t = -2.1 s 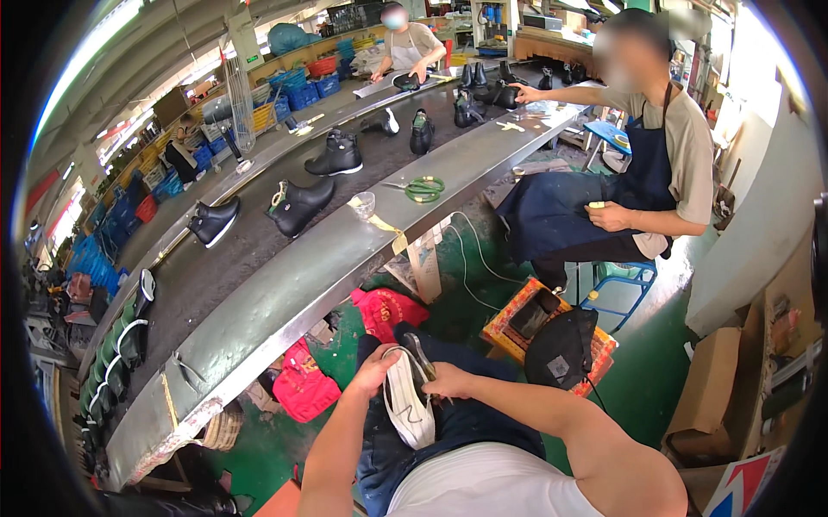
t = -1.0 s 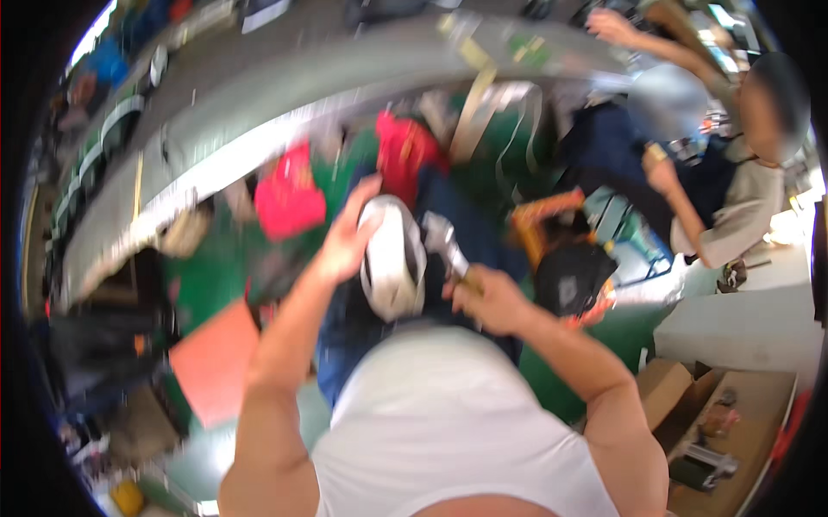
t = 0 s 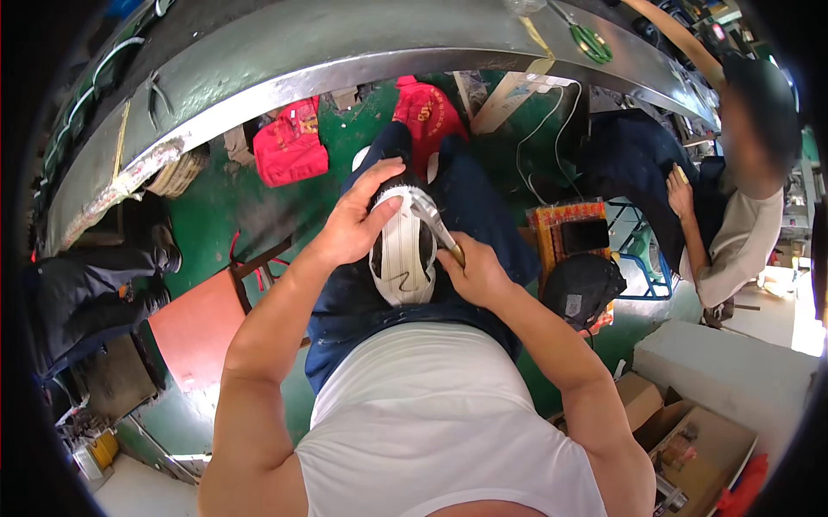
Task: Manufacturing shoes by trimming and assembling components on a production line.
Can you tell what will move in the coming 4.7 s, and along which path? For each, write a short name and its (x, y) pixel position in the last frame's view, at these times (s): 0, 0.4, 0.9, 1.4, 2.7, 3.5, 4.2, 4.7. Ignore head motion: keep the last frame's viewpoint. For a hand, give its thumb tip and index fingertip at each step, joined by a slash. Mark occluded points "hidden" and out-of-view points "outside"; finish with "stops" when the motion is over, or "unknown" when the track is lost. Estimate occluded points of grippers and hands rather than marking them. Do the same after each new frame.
black ankle boot with white insole: (402, 243) (408, 243) (412, 239) (459, 209) (449, 229) (455, 232) (440, 219) (438, 218)
metal lasting pliers with yellowish handles: (439, 230) (466, 243) (444, 210) (508, 242) (487, 250) (492, 233) (480, 243) (477, 241)
left hand: (395, 201)/(401, 168) (403, 199)/(407, 169) (412, 211)/(406, 162) (420, 272)/(413, 208) (423, 239)/(419, 239) (422, 214)/(421, 203) (435, 245)/(410, 211) (446, 250)/(414, 211)
right hand: (439, 257)/(443, 243) (473, 274)/(472, 281) (452, 233)/(458, 254) (519, 244)/(491, 253) (507, 282)/(502, 274) (519, 258)/(535, 259) (496, 245)/(481, 228) (491, 238)/(484, 223)

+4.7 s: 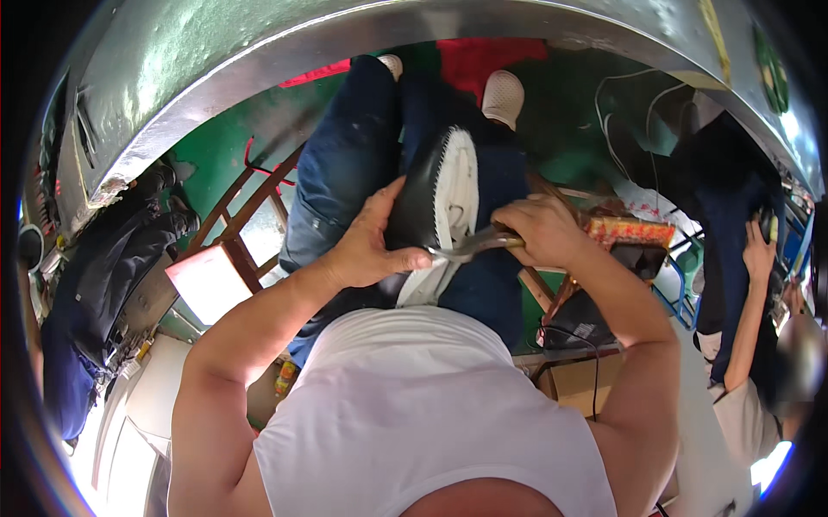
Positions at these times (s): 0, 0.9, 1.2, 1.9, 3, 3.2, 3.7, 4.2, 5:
black ankle boot with white insole: (435, 207) (434, 222) (444, 221) (444, 207) (452, 214) (451, 211) (445, 212) (404, 229) (406, 197)
metal lasting pliers with yellowish handles: (481, 242) (526, 240) (521, 204) (477, 209) (471, 277) (484, 278) (469, 251) (507, 263) (486, 300)
left hand: (426, 267)/(411, 183) (424, 220)/(433, 170) (435, 221)/(453, 172) (450, 211)/(414, 141) (433, 249)/(410, 178) (434, 249)/(411, 177) (434, 237)/(413, 169) (329, 143)/(405, 150) (377, 146)/(414, 149)
right hand: (501, 240)/(497, 220) (511, 249)/(506, 258) (528, 234)/(508, 225) (487, 232)/(494, 246) (478, 298)/(488, 298) (491, 302)/(496, 311) (474, 278)/(479, 277) (511, 270)/(491, 272) (480, 332)/(482, 314)

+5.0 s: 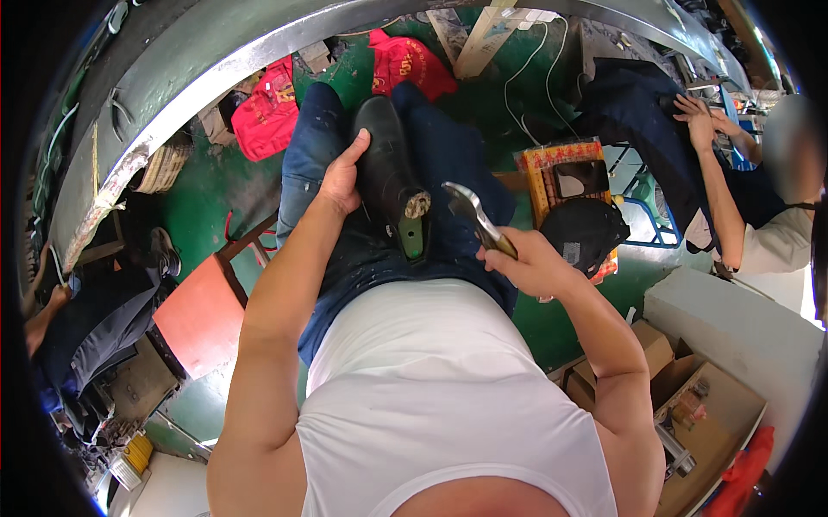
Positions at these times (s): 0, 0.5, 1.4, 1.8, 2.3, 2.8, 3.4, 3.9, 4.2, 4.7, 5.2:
black ankle boot with white insole: (391, 174) (396, 181) (396, 174) (421, 163) (403, 187) (419, 182) (409, 185) (420, 186) (407, 192) stops
metal lasting pliers with yellowish handles: (483, 222) (491, 195) (445, 180) (503, 111) (471, 162) (449, 200) (443, 200) (441, 189) (435, 200) (446, 184) (447, 174)
left hand: (364, 129)/(388, 139) (380, 144)/(386, 141) (373, 129)/(385, 135) (387, 164)/(329, 120) (384, 163)/(383, 164) (431, 223)/(396, 176) (420, 221)/(376, 186) (429, 231)/(379, 187) (372, 188)/(385, 185) (376, 177)/(373, 170) (399, 196)/(392, 160)
right hand: (490, 252)/(485, 243) (482, 226)/(484, 220) (426, 200)/(430, 188) (463, 199)/(475, 139) (471, 166)/(459, 170) (488, 211)/(468, 177) (473, 220)/(456, 186) (473, 207)/(484, 197) (455, 223)/(451, 210) (472, 209)/(466, 179) (470, 196)/(471, 189)

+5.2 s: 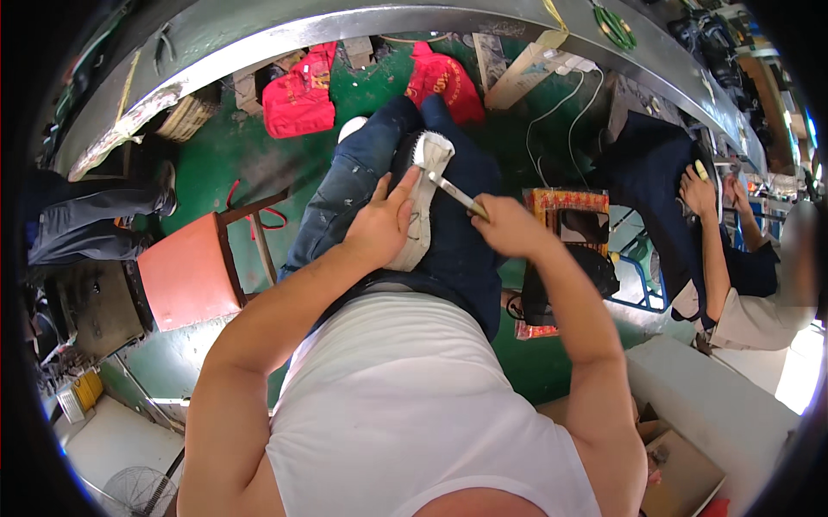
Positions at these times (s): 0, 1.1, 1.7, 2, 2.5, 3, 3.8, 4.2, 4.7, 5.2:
black ankle boot with white insole: (418, 198) (417, 193) (407, 183) (437, 148) (389, 163) (414, 195) (418, 186) (409, 203) (400, 204) (292, 13)
metal lasting pliers with yellowish handles: (457, 194) (435, 194) outside stops
left hand: (407, 203)/(410, 167) (401, 213)/(383, 185) (398, 191)/(380, 175) (385, 206)/(388, 143) (362, 106)/(389, 112) (434, 151)/(411, 146) (439, 183)/(388, 146) (422, 209)/(379, 162) (389, 175)/(393, 164) (240, 1)/(325, 12)
right hand: (474, 219)/(477, 213) (446, 218)/(459, 228) (469, 14)/(498, 3) (497, 107)/(452, 137) (428, 254)/(436, 207) (432, 245)/(451, 236) (426, 268)/(435, 260) (415, 132)/(440, 128) (382, 211)/(432, 173) outside

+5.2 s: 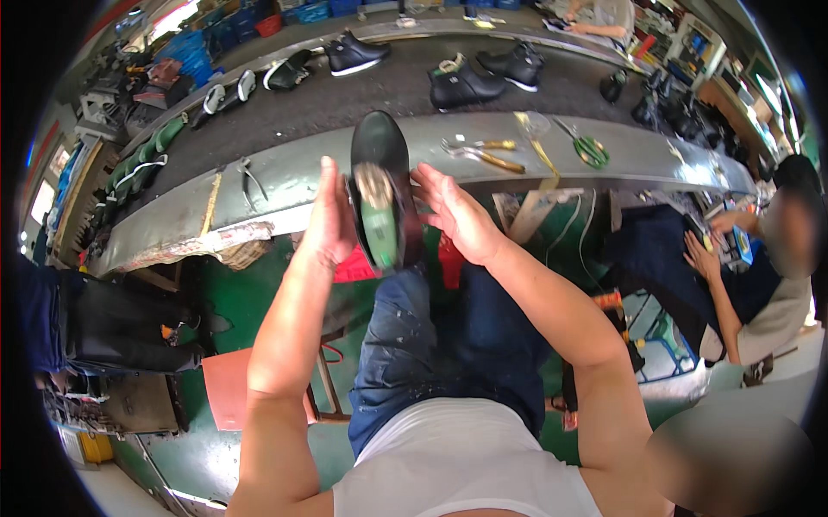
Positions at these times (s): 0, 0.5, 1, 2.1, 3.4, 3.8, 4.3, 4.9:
black ankle boot with white insole: (382, 191) (397, 135) (357, 86) (406, 80) stops
left hand: (336, 170)/(393, 186) (412, 193)/(375, 139) (345, 98)/(336, 106) (377, 215)/(359, 185) (381, 419)/(382, 420) (377, 347)/(365, 351) (357, 392)/(340, 384) (302, 327)/(280, 317)
right hand: (446, 185)/(417, 173) (475, 174)/(485, 149) (471, 174)/(482, 151) (482, 172)/(486, 150) (534, 376)/(535, 375) (531, 327)/(541, 331) (555, 377)/(565, 374) (512, 246)/(512, 228)

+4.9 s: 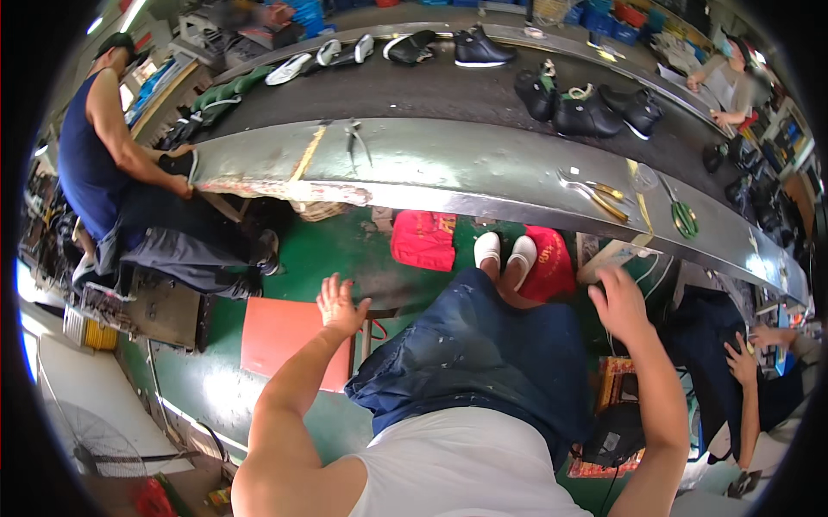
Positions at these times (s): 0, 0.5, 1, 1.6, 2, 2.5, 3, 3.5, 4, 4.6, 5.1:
wooden stool with orange seat: (295, 341) (295, 341) (295, 341) (295, 341) (295, 341) (295, 341) (295, 341) (295, 341) (296, 346) (261, 388) (252, 399)
left hand: (365, 299)/(346, 282) (356, 305)/(346, 306) (351, 306)/(344, 307) (350, 304)/(343, 306) (359, 306)/(351, 309) (360, 307)/(353, 310) (350, 306)/(343, 308) (349, 309)/(343, 310) (361, 324)/(346, 323) (320, 447)/(316, 430) (312, 450)/(304, 433)
right hand: (595, 290)/(601, 273) (583, 197)/(595, 180) (582, 195)/(592, 181) (578, 190)/(588, 178) (591, 196)/(599, 181) (594, 197)/(601, 183) (586, 193)/(595, 180) (588, 193)/(596, 180) (591, 188)/(598, 175) stops

